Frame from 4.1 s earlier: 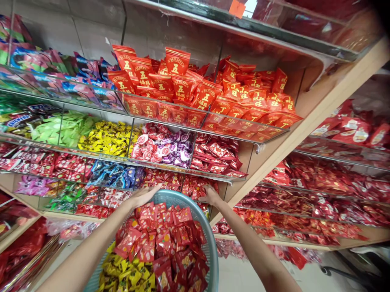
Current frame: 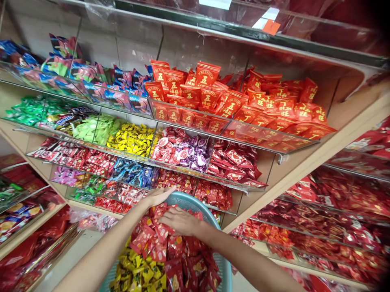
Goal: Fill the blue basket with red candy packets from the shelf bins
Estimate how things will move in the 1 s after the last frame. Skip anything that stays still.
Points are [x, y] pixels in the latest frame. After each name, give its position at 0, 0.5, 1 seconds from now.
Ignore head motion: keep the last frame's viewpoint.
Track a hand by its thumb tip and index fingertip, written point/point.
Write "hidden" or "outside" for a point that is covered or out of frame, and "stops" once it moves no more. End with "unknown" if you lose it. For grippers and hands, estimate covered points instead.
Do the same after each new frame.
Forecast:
right hand: [170, 233]/[160, 222] [145, 217]/[141, 215] [147, 215]/[141, 212]

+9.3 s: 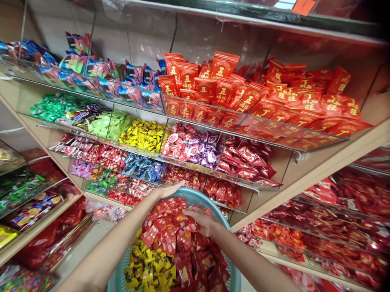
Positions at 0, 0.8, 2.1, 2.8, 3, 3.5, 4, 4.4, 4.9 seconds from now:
blue plastic basket: [175, 252] [175, 252] hidden [183, 217] [185, 219] [181, 224] [180, 244] [179, 247] [176, 246]
handful of red candy packets: hidden hidden hidden [225, 189] [224, 188] [224, 190] [224, 188] [195, 213] [179, 213]
right hand: [182, 211]/[184, 213] [185, 219]/[186, 221] [182, 208]/[181, 208] [222, 188]/[226, 182] [215, 190]/[223, 182] [224, 190]/[222, 185] [222, 186]/[223, 183] [192, 204]/[192, 201] [176, 207]/[184, 204]

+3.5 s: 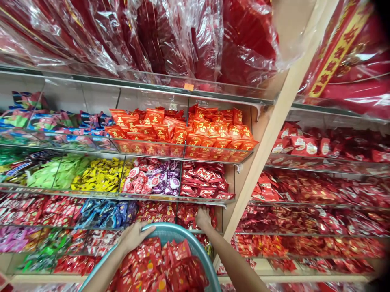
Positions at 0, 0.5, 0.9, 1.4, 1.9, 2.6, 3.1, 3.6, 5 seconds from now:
blue plastic basket: [152, 277] outside outside outside outside outside outside outside outside
handful of red candy packets: [200, 216] [199, 215] [165, 256] [148, 263] hidden hidden hidden hidden hidden
right hand: [200, 216]/[198, 211] [196, 212]/[197, 209] [160, 245]/[163, 241] [143, 255]/[155, 247] [189, 220]/[192, 218] [203, 221]/[203, 210] [205, 220]/[205, 207] [206, 220]/[205, 210] [197, 232]/[191, 220]

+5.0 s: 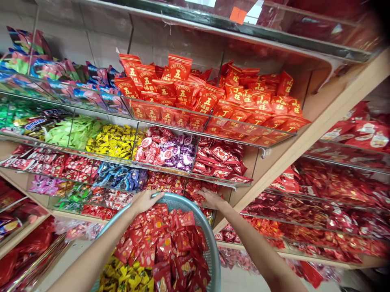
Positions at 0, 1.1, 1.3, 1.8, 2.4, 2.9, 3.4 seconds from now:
right hand: [202, 204]/[197, 193] [198, 201]/[198, 186] [200, 201]/[198, 186] [202, 196]/[200, 187] [189, 192]/[188, 183] [192, 193]/[192, 195] [191, 201]/[193, 190]

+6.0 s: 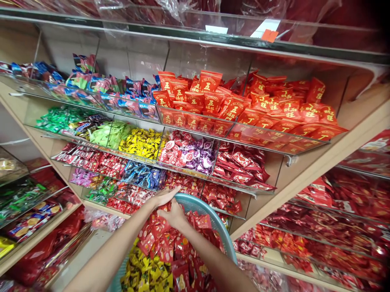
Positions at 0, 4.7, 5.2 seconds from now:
blue plastic basket: [172, 257] [105, 286] [118, 261]
left hand: [178, 189]/[177, 196] [116, 215]/[113, 218] [135, 197]/[131, 200]

